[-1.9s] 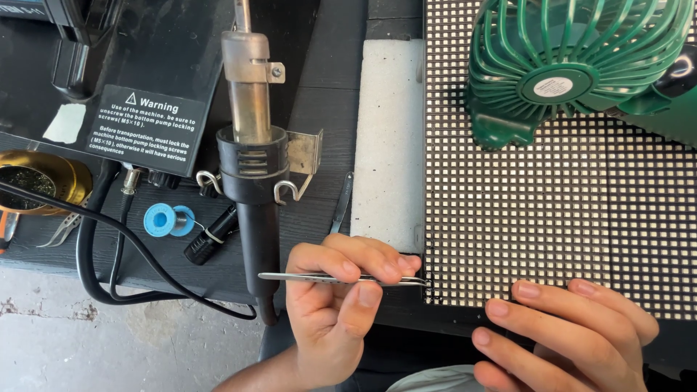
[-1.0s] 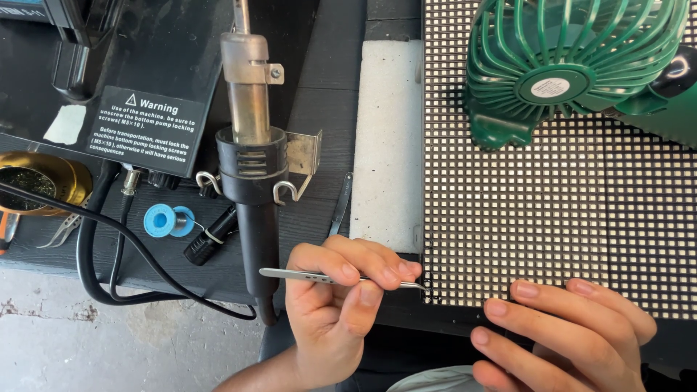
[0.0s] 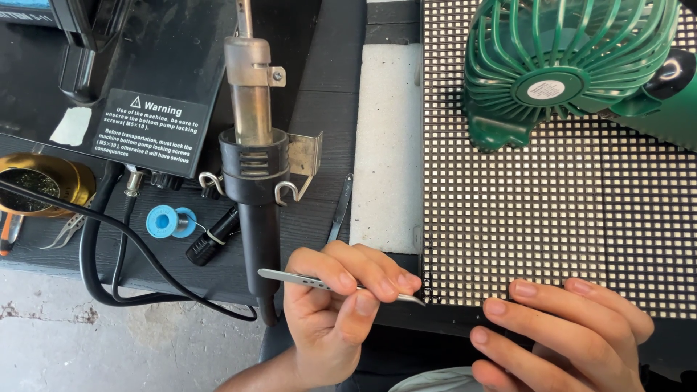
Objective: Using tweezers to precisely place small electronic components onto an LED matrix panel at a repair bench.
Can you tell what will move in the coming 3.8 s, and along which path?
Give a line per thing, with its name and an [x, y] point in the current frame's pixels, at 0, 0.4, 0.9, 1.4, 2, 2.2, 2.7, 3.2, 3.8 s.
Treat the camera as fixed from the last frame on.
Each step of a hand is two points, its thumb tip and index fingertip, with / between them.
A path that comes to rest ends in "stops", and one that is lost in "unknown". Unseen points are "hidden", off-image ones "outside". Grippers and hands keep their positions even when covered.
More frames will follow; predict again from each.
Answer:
silver curved-tip tweezers: [342, 287] [339, 292] [344, 287] [343, 289] [342, 291] [342, 291] [341, 286] [402, 385] [343, 345]
left hand: [366, 293]/[349, 289] [365, 298]/[346, 294] [372, 287]/[352, 284] [377, 293]/[351, 287] [385, 291]/[351, 293] [381, 291]/[351, 292] [375, 290]/[346, 289] outside/[407, 387] [385, 342]/[363, 336]
right hand: [483, 362]/[478, 331] [483, 362]/[478, 331] [485, 364]/[478, 331] [484, 364]/[477, 329] [483, 364]/[477, 331] [483, 365]/[477, 331] [484, 363]/[477, 329] [480, 384]/[494, 349] [477, 368]/[482, 365]

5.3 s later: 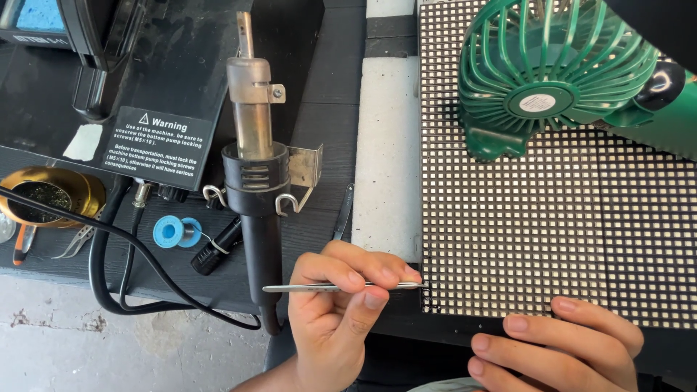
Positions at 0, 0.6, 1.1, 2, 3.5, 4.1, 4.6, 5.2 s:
right hand: [502, 354]/[469, 362] [506, 359]/[468, 361] [506, 361]/[468, 362] [514, 366]/[469, 362] [511, 362]/[469, 362] [509, 366]/[470, 362] [514, 372]/[469, 361] [508, 368]/[468, 362]

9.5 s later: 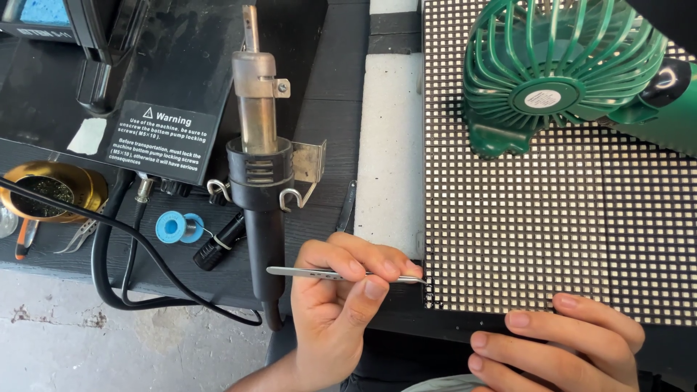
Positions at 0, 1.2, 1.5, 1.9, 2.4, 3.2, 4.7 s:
silver curved-tip tweezers: [346, 274] hidden hidden [340, 288] [346, 278] stops
left hand: [374, 278]/[355, 275] outside outside [365, 294]/[366, 284] [373, 284]/[369, 276] stops
right hand: [511, 369]/[468, 357] outside/[461, 362] outside/[474, 379] [470, 389]/[471, 372] [474, 380]/[465, 361] stops

